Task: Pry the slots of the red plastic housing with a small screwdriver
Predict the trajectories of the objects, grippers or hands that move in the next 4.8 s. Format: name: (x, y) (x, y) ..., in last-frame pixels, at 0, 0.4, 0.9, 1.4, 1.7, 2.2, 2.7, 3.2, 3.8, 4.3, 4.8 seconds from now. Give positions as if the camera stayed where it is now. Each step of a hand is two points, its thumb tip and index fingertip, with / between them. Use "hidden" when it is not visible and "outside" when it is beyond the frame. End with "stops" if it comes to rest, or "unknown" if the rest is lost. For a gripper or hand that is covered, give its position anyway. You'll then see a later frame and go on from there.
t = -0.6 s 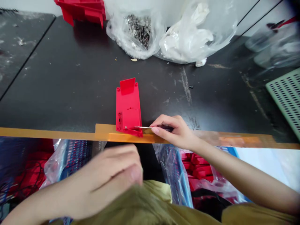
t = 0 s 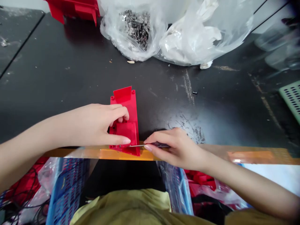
red plastic housing: (125, 121) (126, 122) (126, 118) (125, 117) (125, 118) (126, 118) stops
small screwdriver: (152, 145) (154, 144) (154, 143) (154, 141) (153, 140) (155, 141) (155, 140) (155, 140) (154, 137) (154, 140) (154, 140)
left hand: (129, 140)/(124, 126) (127, 139)/(118, 130) (127, 133)/(120, 126) (129, 136)/(122, 126) (126, 134)/(122, 124) (128, 137)/(123, 126) (127, 136)/(122, 124) (130, 134)/(127, 121) (128, 130)/(127, 122) (120, 132)/(124, 125) (126, 136)/(129, 124)
right hand: (148, 147)/(146, 148) (148, 145)/(148, 148) (148, 143)/(149, 147) (147, 141)/(150, 147) (146, 141)/(150, 146) (149, 141)/(150, 147) (147, 140)/(150, 147) (147, 139)/(153, 150) (146, 139)/(158, 147) (146, 142)/(153, 149) (144, 142)/(145, 150)

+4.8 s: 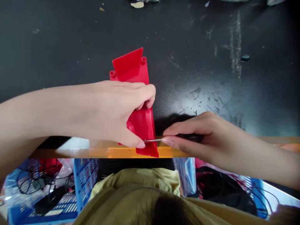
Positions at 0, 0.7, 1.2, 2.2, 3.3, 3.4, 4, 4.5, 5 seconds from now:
small screwdriver: (176, 138) (176, 137) (176, 133) (173, 130) (175, 137) (175, 137) (176, 136) (178, 135) (174, 135)
left hand: (137, 134)/(139, 115) (147, 135)/(147, 120) (145, 130)/(146, 119) (143, 129)/(149, 120) (139, 131)/(146, 121) (138, 131)/(146, 122) (143, 134)/(144, 121) (136, 123)/(148, 121) (137, 127)/(148, 122)
right hand: (163, 142)/(163, 148) (163, 138)/(170, 148) (164, 136)/(169, 146) (161, 133)/(161, 142) (163, 138)/(177, 150) (163, 138)/(177, 151) (166, 135)/(176, 147) (166, 139)/(175, 146) (164, 135)/(177, 147)

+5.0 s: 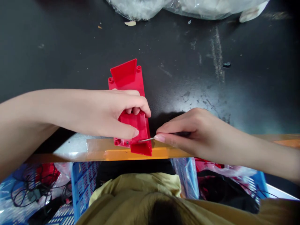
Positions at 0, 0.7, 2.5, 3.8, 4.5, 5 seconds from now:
small screwdriver: (167, 135) (168, 135) (169, 133) (214, 130) (204, 110) (170, 143)
left hand: (132, 129)/(143, 124) (135, 135)/(143, 125) (142, 137)/(142, 123) (123, 154)/(129, 142) (124, 155)/(132, 144) (129, 154)/(128, 148)
right hand: (157, 136)/(171, 148) (157, 135)/(173, 148) (155, 135)/(166, 147) (147, 151)/(135, 138) (202, 109)/(196, 101) (162, 141)/(157, 137)

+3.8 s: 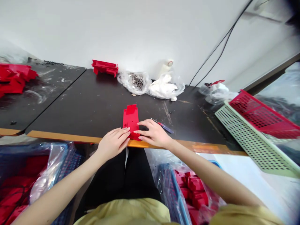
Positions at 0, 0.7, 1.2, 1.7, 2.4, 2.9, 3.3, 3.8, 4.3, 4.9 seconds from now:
small screwdriver: (162, 126) (162, 124) (149, 133) (149, 133) (148, 131) (148, 130) (148, 129) (147, 131) stops
left hand: (128, 139)/(131, 135) (128, 141)/(133, 134) (131, 139)/(132, 132) (128, 134)/(132, 131) (137, 131)/(137, 126) (139, 133)/(135, 126) (137, 133)/(135, 126) stops
right hand: (140, 138)/(134, 134) (162, 125)/(161, 123) (146, 135)/(144, 136) (147, 134)/(145, 136) (144, 131)/(144, 137) (144, 131)/(143, 136) stops

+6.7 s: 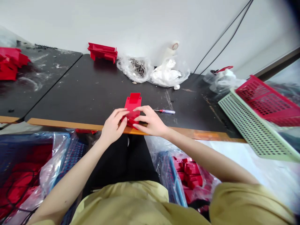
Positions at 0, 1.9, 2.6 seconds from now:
red plastic housing: (133, 111) (176, 199) (157, 185)
right hand: (134, 124)/(135, 123) (191, 176)/(188, 182) (167, 172)/(167, 167)

